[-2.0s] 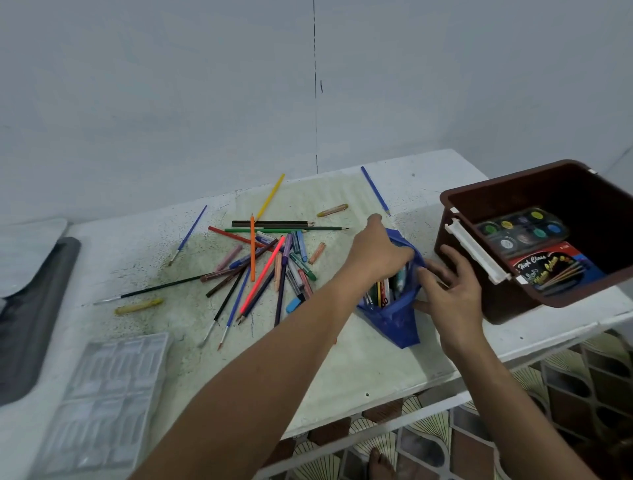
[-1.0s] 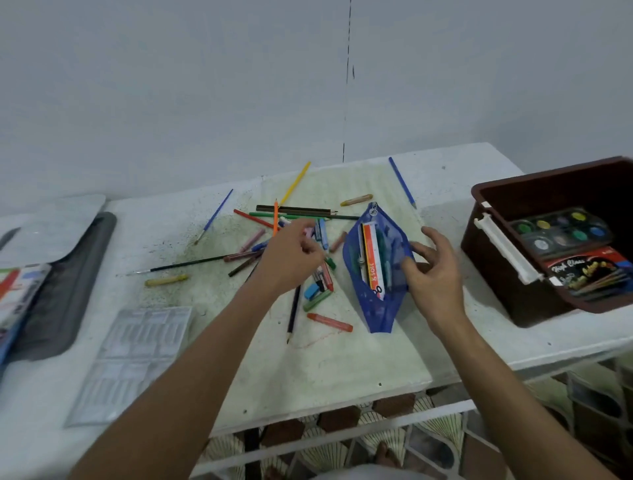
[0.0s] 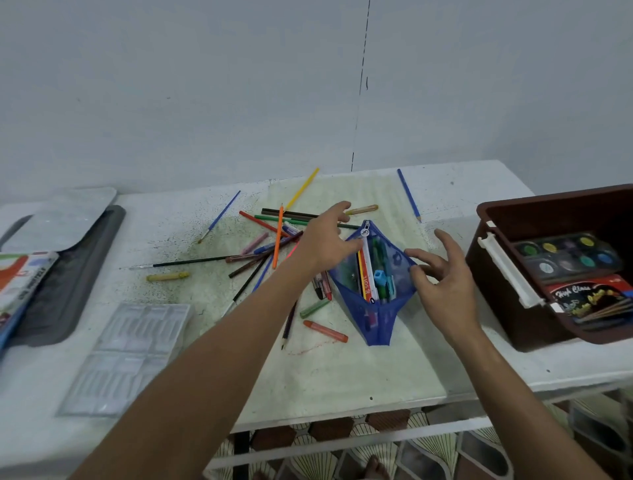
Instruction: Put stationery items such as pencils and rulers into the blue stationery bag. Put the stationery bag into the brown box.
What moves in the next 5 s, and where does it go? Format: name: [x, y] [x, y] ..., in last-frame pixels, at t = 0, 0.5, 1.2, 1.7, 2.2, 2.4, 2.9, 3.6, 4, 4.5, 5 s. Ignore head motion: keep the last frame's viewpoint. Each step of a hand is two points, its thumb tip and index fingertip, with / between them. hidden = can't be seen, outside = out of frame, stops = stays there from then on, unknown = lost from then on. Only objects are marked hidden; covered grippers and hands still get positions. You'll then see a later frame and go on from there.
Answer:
blue zippered stationery bag: [374, 282] [370, 280] [374, 291] [362, 280] [354, 298] [337, 274] [538, 235] outside outside [630, 301] outside
left hand: [364, 238]/[348, 202] [362, 222]/[358, 196] [365, 233]/[382, 201] [304, 297]/[308, 264] [340, 313]/[313, 264] [301, 267]/[280, 229] [445, 206]/[421, 152] [566, 294]/[564, 245] [556, 297]/[563, 258] [581, 311]/[568, 257] [303, 255]/[292, 236]
right hand: [412, 265]/[433, 230] [375, 228]/[378, 195] [387, 225]/[392, 208] [407, 224]/[421, 217] [395, 241]/[408, 226] [401, 238]/[421, 215] [596, 213]/[621, 144] outside/[623, 225] [632, 299]/[594, 235] [632, 308]/[587, 237] [366, 272]/[349, 243]

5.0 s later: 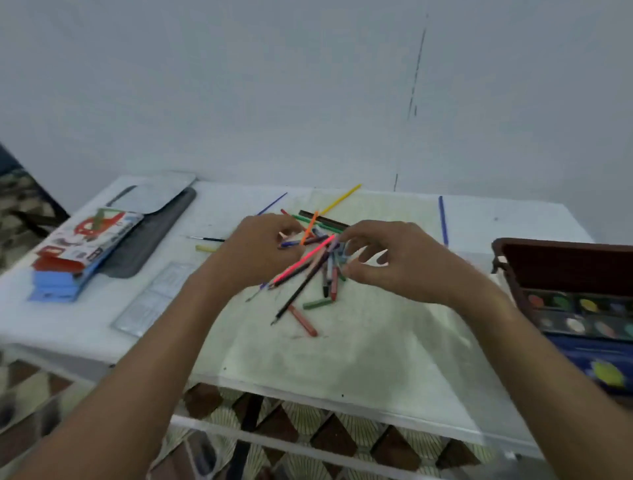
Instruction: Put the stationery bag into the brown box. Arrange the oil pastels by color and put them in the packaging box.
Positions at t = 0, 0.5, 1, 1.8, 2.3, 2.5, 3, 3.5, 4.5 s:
white plastic pastel tray: [156, 300] [186, 306] [209, 308] stops
yellow oil pastel: [207, 248] [207, 248] [213, 249] [200, 254] [176, 275] [178, 275] [183, 282] [184, 281] hidden
brown oil pastel: [269, 248] [269, 248] [270, 247] [260, 252] [184, 283] [185, 284] [178, 281] [186, 280] hidden
blue oil pastel: hidden [280, 244] [280, 244] [280, 244] [280, 244] [280, 244] [280, 244] [280, 244] [296, 247]
left hand: [305, 246]/[302, 230] [156, 301]/[148, 290] [197, 247]/[203, 236] [185, 254]/[188, 254] [162, 277]/[162, 280] [165, 275]/[164, 280] [170, 278]/[178, 271] [173, 279]/[183, 272] [280, 237]/[281, 231]
right hand: [344, 268]/[338, 241] [184, 306]/[198, 296] [267, 250]/[270, 246] [262, 251]/[259, 247] [170, 274]/[177, 262] [170, 272]/[182, 261] [161, 292]/[169, 278] [175, 284]/[172, 267] [303, 244]/[305, 235]

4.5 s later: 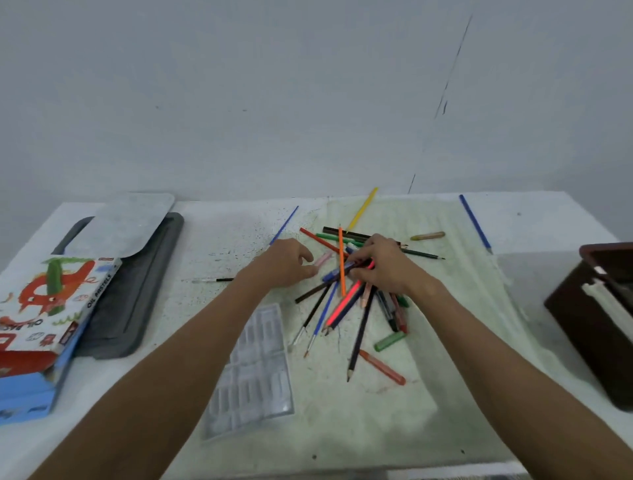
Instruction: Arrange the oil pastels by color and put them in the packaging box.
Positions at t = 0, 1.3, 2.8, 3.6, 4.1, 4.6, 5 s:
pink oil pastel: [321, 260] [214, 349] hidden hidden hidden hidden hidden
blue oil pastel: [334, 274] [228, 326] hidden hidden [233, 343] stops
white oil pastel: hidden hidden [355, 256] [357, 250] [320, 260] [203, 335] hidden
purple oil pastel: hidden hidden hidden [379, 262] [372, 266] [262, 318] [247, 334]
left hand: [317, 267]/[311, 257] [221, 324]/[212, 322] [311, 283]/[310, 272] [355, 252]/[355, 247] [322, 261]/[320, 255] [225, 325]/[219, 328] [238, 329]/[233, 346]
right hand: [350, 272]/[346, 260] [232, 333]/[243, 337] [373, 278]/[372, 275] [384, 273]/[367, 244] [377, 274]/[372, 241] [257, 337]/[263, 307] [252, 327]/[252, 313]

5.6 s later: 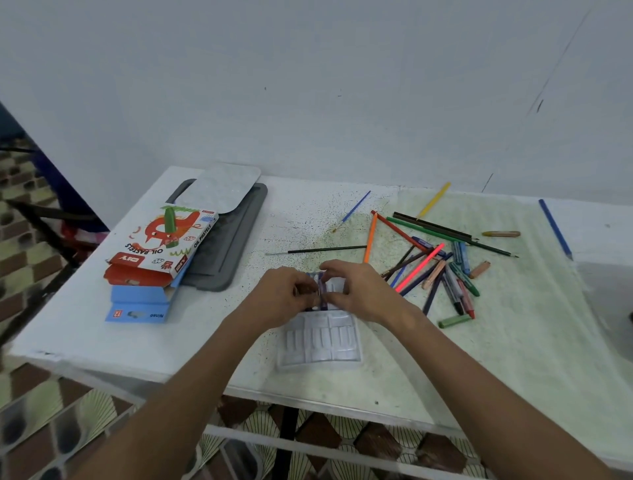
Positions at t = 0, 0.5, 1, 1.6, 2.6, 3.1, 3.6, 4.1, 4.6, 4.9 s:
peach oil pastel: [433, 275] [433, 275] [434, 274] [434, 272] [323, 270] [332, 291] [331, 294] [330, 290] stops
gray oil pastel: [448, 289] [448, 289] [450, 284] [452, 278] [355, 270] [343, 286] stops
red oil pastel: [466, 301] [466, 301] [466, 301] [466, 301] [466, 301] [466, 301] [466, 301] [466, 301] [475, 293] [482, 292]
left hand: [321, 297]/[319, 291] [320, 292]/[318, 285] [363, 273]/[362, 258] [433, 277]/[424, 278] [325, 251]/[322, 238] [331, 270]/[324, 267] [335, 284]/[334, 278] [345, 270]/[345, 266] [450, 290]/[458, 282] [456, 292]/[458, 284]
right hand: [323, 293]/[319, 264] [323, 296]/[320, 265] [390, 274]/[393, 249] [459, 284]/[459, 261] [368, 276]/[376, 256] [347, 285]/[350, 274] [337, 294]/[343, 272] [366, 284]/[369, 260] [482, 306]/[493, 281] [491, 301]/[501, 277]

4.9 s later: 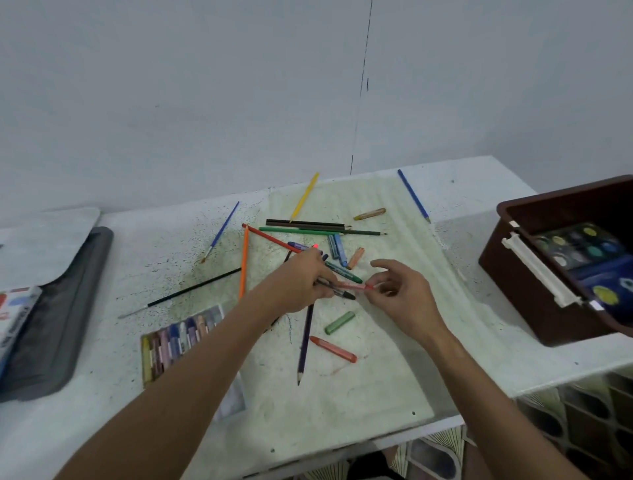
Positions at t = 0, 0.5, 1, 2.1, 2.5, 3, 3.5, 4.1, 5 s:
black oil pastel: [337, 290] [192, 318] [130, 428] [152, 429] [150, 416] stops
red oil pastel: [355, 286] [243, 325] [212, 337] [219, 329] stops
orange oil pastel: [333, 348] [333, 348] [333, 348] [333, 348] [333, 348] [339, 352] [302, 343] [151, 423] [159, 417]
light green oil pastel: [339, 322] [339, 322] [339, 322] [339, 322] [339, 322] [341, 324] [322, 322] [175, 398] [171, 411]
left hand: [335, 291]/[337, 281] [197, 326]/[196, 329] [142, 422]/[131, 399] [157, 416]/[160, 398] [267, 353]/[266, 336] [341, 337]/[314, 362] [305, 334]/[311, 354] [150, 403]/[150, 427] [159, 419]/[159, 394]
right hand: [365, 292]/[368, 265] [242, 299]/[247, 273] [198, 316]/[210, 290] [221, 341]/[212, 306] [342, 326]/[330, 295] [349, 327]/[334, 294] [326, 337]/[322, 312] [174, 416]/[172, 386] [168, 421]/[160, 407]

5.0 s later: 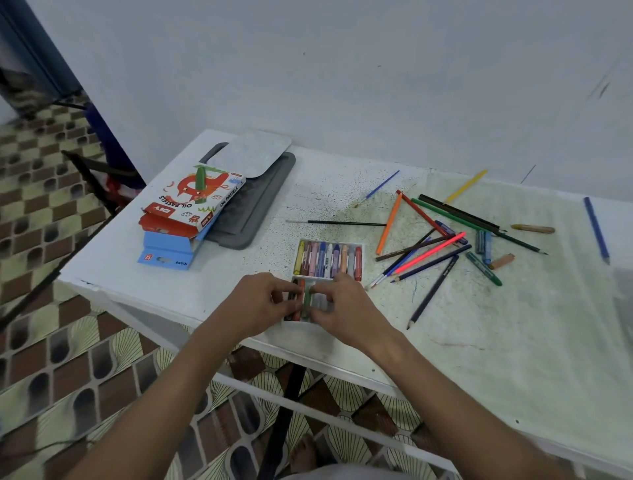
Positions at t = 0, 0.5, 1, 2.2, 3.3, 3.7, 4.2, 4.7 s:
light green oil pastel: [307, 301] [307, 294] [307, 287] hidden hidden hidden hidden hidden
dark green oil pastel: [484, 269] [484, 269] [484, 267] [312, 289] [316, 299] [318, 298] hidden hidden
short salmon oil pastel: [502, 261] [502, 261] [502, 261] [329, 288] [324, 302] [327, 300] [340, 302] [340, 302]
left hand: [303, 299]/[304, 284] [400, 268]/[401, 258] [479, 261]/[482, 256] [310, 297]/[315, 286] [319, 297]/[326, 290] [319, 297]/[323, 291] [435, 216]/[436, 211] [453, 230]/[451, 228]
right hand: [308, 304]/[304, 292] [448, 273]/[442, 263] [506, 269]/[503, 249] [325, 287]/[331, 298] [324, 300]/[322, 300] [326, 307]/[325, 303] [498, 253]/[496, 228] [490, 259]/[481, 235]

